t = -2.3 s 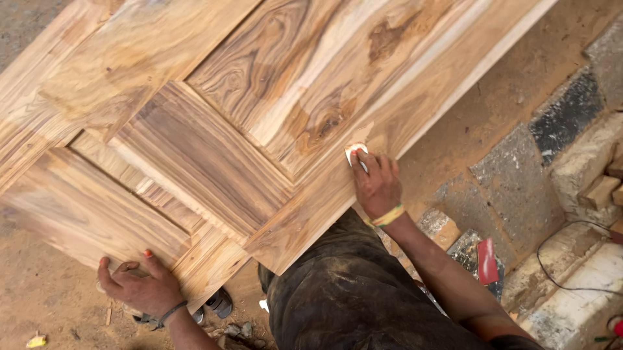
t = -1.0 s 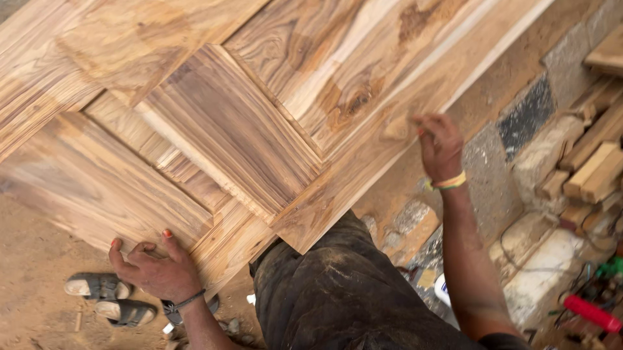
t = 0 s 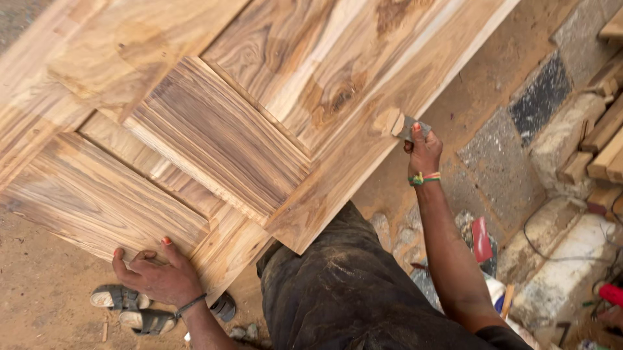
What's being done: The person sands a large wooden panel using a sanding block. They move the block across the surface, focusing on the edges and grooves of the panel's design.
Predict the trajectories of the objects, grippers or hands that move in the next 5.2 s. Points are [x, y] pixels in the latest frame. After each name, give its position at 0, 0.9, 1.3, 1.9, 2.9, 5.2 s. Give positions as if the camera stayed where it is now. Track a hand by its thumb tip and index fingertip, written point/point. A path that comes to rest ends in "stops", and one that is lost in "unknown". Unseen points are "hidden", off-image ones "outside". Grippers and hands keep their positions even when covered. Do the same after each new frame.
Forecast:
small metal putty scraper: [409, 127] [410, 102] [374, 151] [395, 111] [360, 154] outside
right hand: [417, 124]/[410, 129] [417, 98]/[415, 95] [379, 154]/[377, 151] [419, 99]/[395, 109] [367, 142]/[360, 151] outside

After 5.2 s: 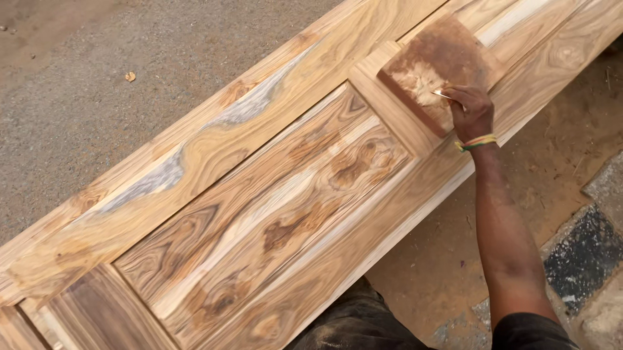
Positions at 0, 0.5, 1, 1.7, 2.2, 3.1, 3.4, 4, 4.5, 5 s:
small metal putty scraper: [443, 93] [430, 77] [429, 87] [280, 156] [119, 266] [134, 246] [132, 284] [129, 265] [146, 308] [137, 312]
right hand: [452, 97]/[448, 90] [441, 81]/[432, 78] [439, 88]/[434, 86] [281, 156]/[283, 145] [129, 266]/[113, 267] [133, 245]/[134, 240] [133, 288]/[133, 284] [130, 264]/[128, 265] [146, 308]/[144, 307] [144, 311]/[129, 309]

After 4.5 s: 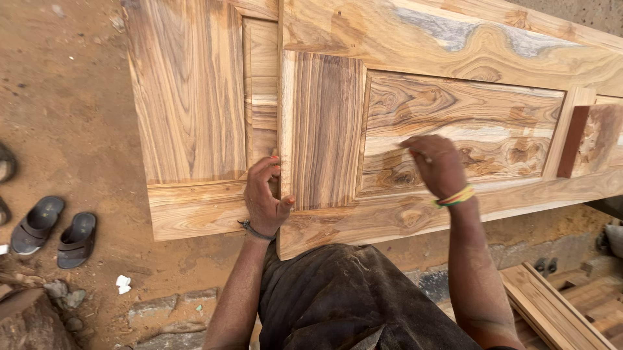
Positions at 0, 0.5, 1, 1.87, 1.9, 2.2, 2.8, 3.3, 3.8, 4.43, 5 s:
small metal putty scraper: [404, 146] [377, 138] [373, 134] [402, 150] [404, 150] [429, 133] [362, 134] [421, 134] [418, 137] [434, 142] [451, 152]
left hand: [292, 196]/[278, 166] [291, 144]/[277, 106] [299, 140]/[283, 106] [305, 138]/[290, 104] [305, 137]/[291, 104] [303, 141]/[291, 108] [301, 136]/[291, 104] [302, 142]/[288, 107] [313, 142]/[289, 103] [325, 139]/[298, 103] [324, 137]/[295, 101]
right hand: [409, 147]/[403, 144] [383, 143]/[377, 131] [378, 135]/[373, 130] [409, 156]/[405, 144] [410, 159]/[407, 148] [433, 133]/[435, 131] [360, 139]/[364, 129] [421, 136]/[417, 129] [419, 142]/[418, 136] [438, 140]/[435, 135] [460, 154]/[459, 147]

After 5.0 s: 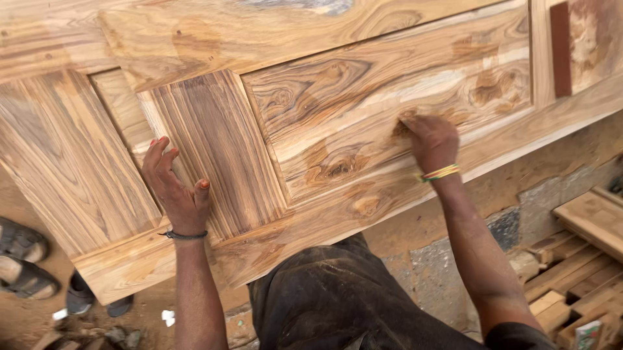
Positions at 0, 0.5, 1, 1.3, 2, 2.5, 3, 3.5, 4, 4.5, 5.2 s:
small metal putty scraper: [405, 122] [353, 112] [359, 128] [424, 105] [423, 104] [417, 102] [434, 90] [366, 109] [419, 93] [452, 78] [437, 88]
left hand: [205, 181]/[177, 149] [199, 185]/[177, 150] [192, 179]/[171, 142] [208, 173]/[172, 146] [219, 164]/[179, 147] [218, 162]/[174, 143] [203, 159]/[164, 138] [193, 151]/[155, 126] [195, 151]/[153, 132] [201, 154]/[160, 135] [198, 156]/[157, 140]
right hand: [416, 121]/[411, 114] [356, 112]/[354, 116] [360, 129]/[357, 122] [422, 105]/[420, 96] [431, 104]/[423, 98] [424, 110]/[416, 95] [435, 87]/[434, 87] [367, 115]/[363, 106] [416, 98]/[423, 86] [454, 81]/[451, 79] [439, 91]/[437, 93]

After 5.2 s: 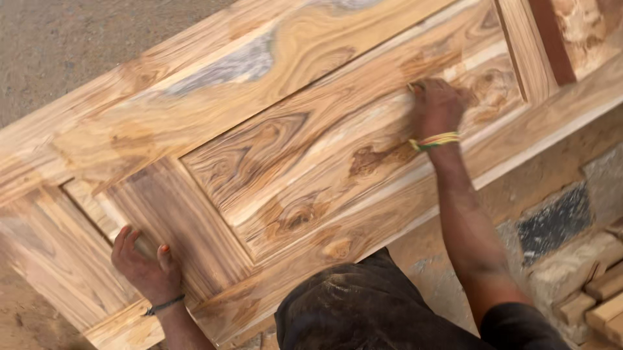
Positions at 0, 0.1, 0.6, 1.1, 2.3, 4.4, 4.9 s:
small metal putty scraper: [415, 88] [398, 105] [440, 96] [384, 131] [402, 89] outside [578, 30]
left hand: [166, 243]/[136, 232] [163, 246]/[130, 236] [158, 240]/[122, 242] [140, 235]/[109, 236] [152, 247]/[121, 231] [266, 208]/[233, 220] [251, 215]/[219, 217]
right hand: [417, 92]/[416, 94] [403, 111]/[399, 110] [440, 100]/[434, 94] [387, 139]/[385, 135] [403, 87]/[407, 89] [588, 2]/outside [594, 29]/[573, 27]

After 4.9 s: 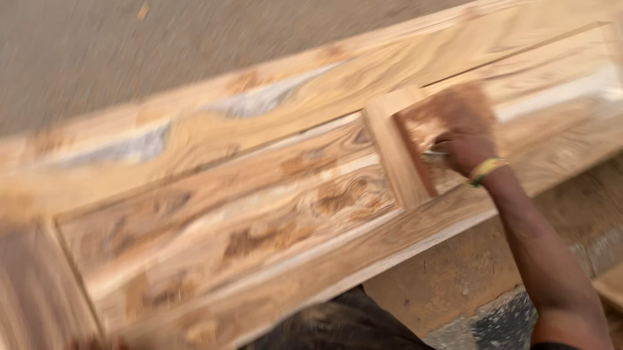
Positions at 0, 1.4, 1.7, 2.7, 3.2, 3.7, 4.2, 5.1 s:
small metal putty scraper: [434, 154] [130, 224] [208, 188] [236, 156] [204, 170] [239, 150] [238, 157] [271, 294]
left hand: [114, 301]/[86, 300] outside outside outside outside outside outside outside
right hand: [445, 154]/[431, 150] [130, 226]/[134, 215] [209, 195]/[217, 181] [236, 159]/[237, 155] [209, 173]/[199, 167] [241, 150]/[245, 149] [241, 155]/[241, 156] [275, 297]/[273, 284]

